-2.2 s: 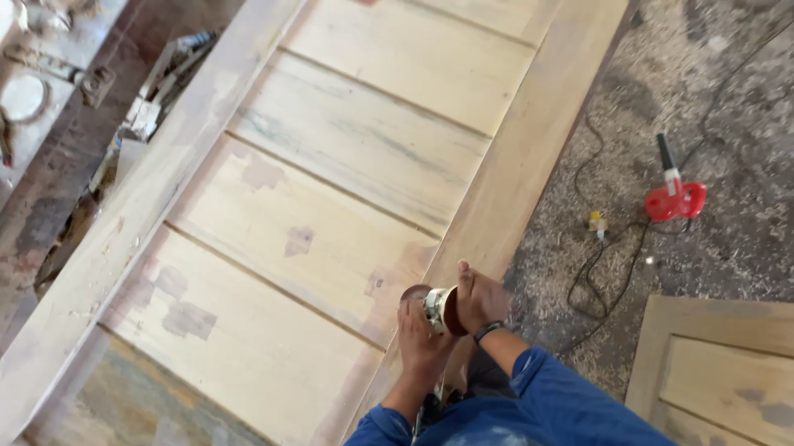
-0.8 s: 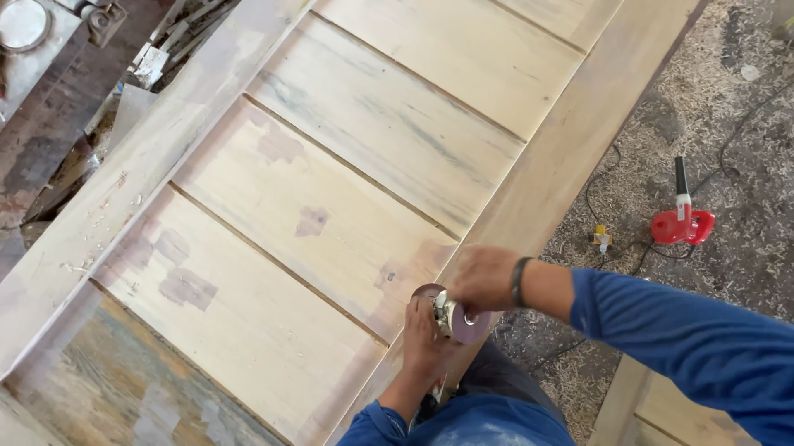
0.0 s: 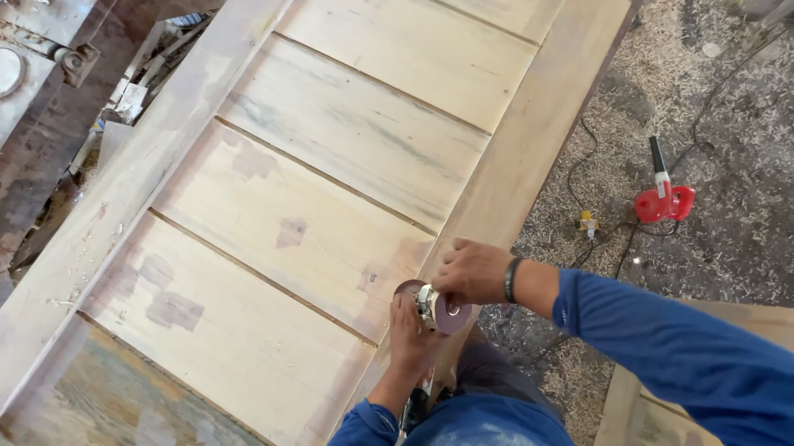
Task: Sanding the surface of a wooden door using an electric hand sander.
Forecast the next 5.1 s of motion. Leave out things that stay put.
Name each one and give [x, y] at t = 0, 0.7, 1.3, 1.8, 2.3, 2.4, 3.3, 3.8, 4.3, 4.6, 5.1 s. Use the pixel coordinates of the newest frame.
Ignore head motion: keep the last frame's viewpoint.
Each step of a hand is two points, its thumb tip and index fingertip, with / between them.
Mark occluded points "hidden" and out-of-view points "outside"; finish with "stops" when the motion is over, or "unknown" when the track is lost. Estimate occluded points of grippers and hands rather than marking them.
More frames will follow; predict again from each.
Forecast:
right hand: [451, 305]/[450, 292] [439, 293]/[444, 287] [448, 297]/[442, 271] [454, 306]/[459, 300] [444, 298]/[447, 287] [452, 301]/[456, 288] [461, 308]/[465, 306] [449, 300]/[449, 318] [460, 310]/[464, 306] [447, 313]/[454, 323] [431, 278]/[449, 273]

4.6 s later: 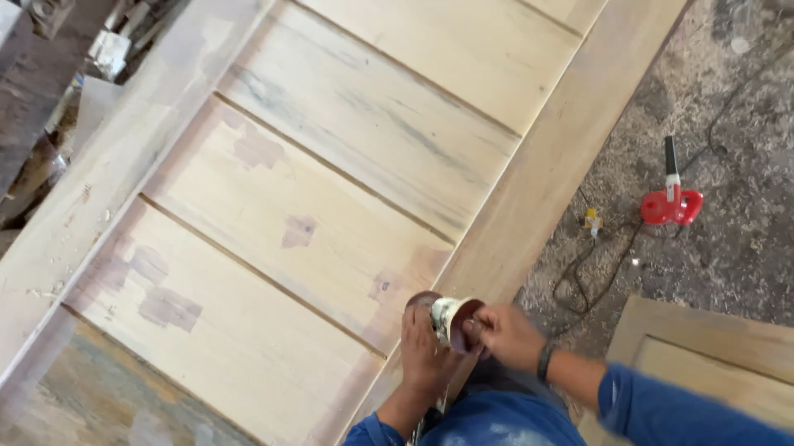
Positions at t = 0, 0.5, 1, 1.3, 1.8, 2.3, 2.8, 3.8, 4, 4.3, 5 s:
right hand: [462, 328]/[468, 338] [454, 300]/[472, 293] [465, 274]/[461, 294] [493, 271]/[488, 277] [477, 330]/[482, 327] [472, 322]/[475, 337] [479, 332]/[481, 328] [472, 329]/[478, 329] [476, 331]/[478, 327] [479, 332]/[481, 331] [470, 335]/[475, 336]

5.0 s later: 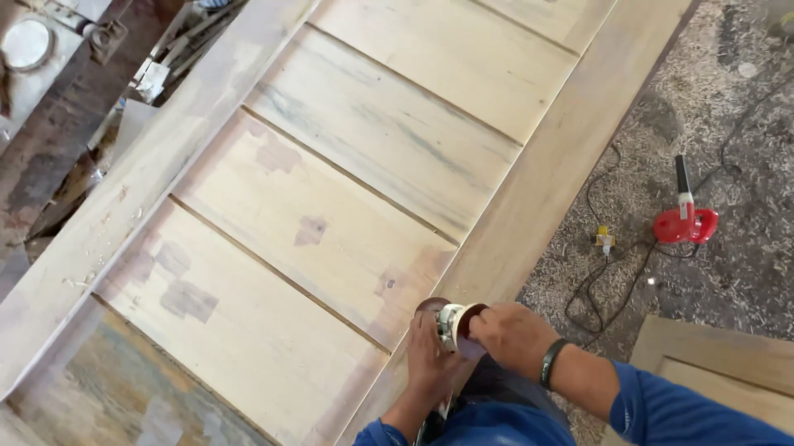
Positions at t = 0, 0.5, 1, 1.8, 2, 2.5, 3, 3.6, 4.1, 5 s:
right hand: [476, 325]/[481, 327] [464, 328]/[470, 339] [487, 305]/[488, 326] [480, 340]/[485, 342] [482, 327]/[479, 343] [484, 333]/[488, 331] [480, 338]/[483, 339] [486, 308]/[489, 327] [477, 330]/[481, 329] [431, 343]/[448, 330]

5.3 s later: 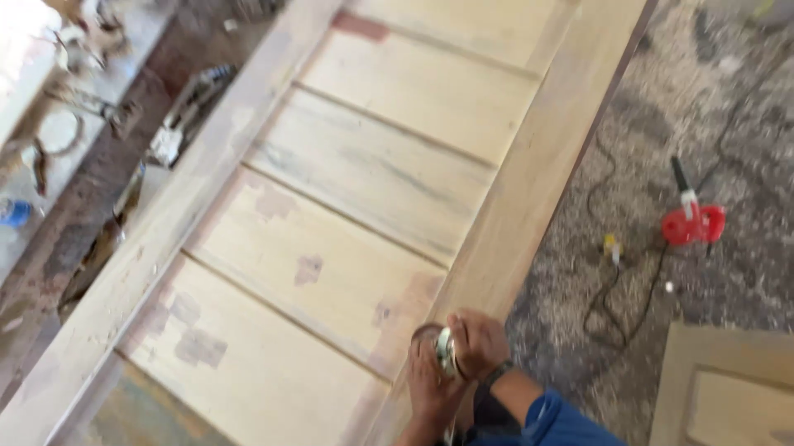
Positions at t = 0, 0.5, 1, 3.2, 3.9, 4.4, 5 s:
orange and silver electric sander: [445, 369] [445, 364] [446, 370] [594, 344] [524, 320] [484, 291] [470, 114]
left hand: [471, 370]/[438, 341] [470, 372]/[436, 346] [466, 372]/[441, 344] [680, 434]/[660, 373] unknown
right hand: [451, 320]/[457, 334] [462, 308]/[461, 328] [432, 362]/[449, 355] [619, 358]/[583, 335] [531, 326]/[498, 317] [484, 300]/[456, 290] [472, 117]/[457, 122]

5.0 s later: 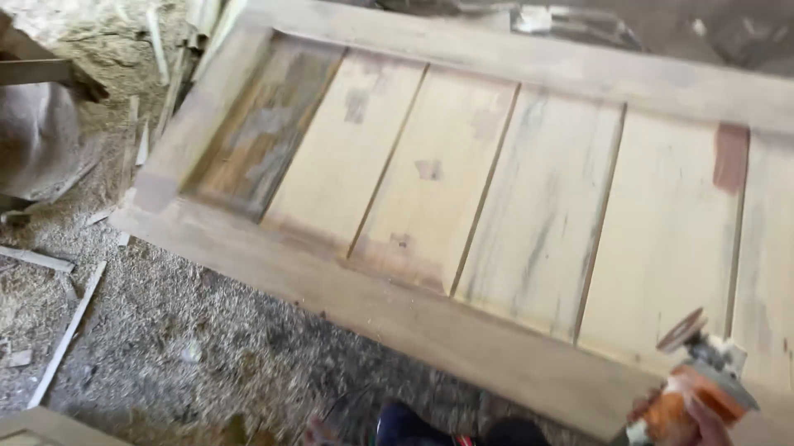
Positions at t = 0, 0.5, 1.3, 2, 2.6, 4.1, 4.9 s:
orange and silver electric sander: [692, 396] [550, 301] [373, 275] [381, 284] [414, 300] [421, 306] [466, 318]
left hand: [311, 388]/[306, 371] [311, 324]/[290, 312] [337, 323]/[308, 312] [338, 321]/[308, 311] [337, 320]/[308, 311] [340, 317]/[310, 308] [365, 326]/[326, 313]
right hand: [688, 399]/[674, 378] [542, 302]/[539, 302] [373, 294]/[386, 269] [379, 302]/[394, 275] [412, 317]/[426, 292] [417, 324]/[434, 299] [461, 338]/[476, 315]

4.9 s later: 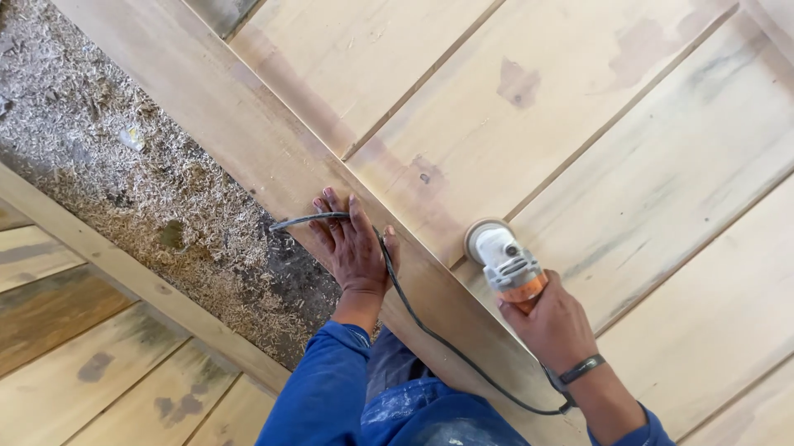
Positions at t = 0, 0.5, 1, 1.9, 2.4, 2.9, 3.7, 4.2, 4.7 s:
orange and silver electric sander: [519, 281] [481, 266] [516, 296] [587, 212] [726, 101] [654, 149] [483, 248] [550, 213] [566, 159]
left hand: [391, 228]/[349, 193] [393, 230]/[351, 196] [394, 230]/[352, 195] [394, 238]/[361, 204] [393, 241]/[359, 208] [395, 241]/[362, 211] [393, 238]/[360, 202] stops
right hand: [500, 302]/[533, 282] [469, 287]/[501, 260] [501, 315]/[535, 285] [565, 238]/[598, 220] [687, 100]/[706, 112] [624, 159]/[656, 150] [479, 270]/[506, 243] [537, 243]/[568, 217] [540, 174]/[580, 157]

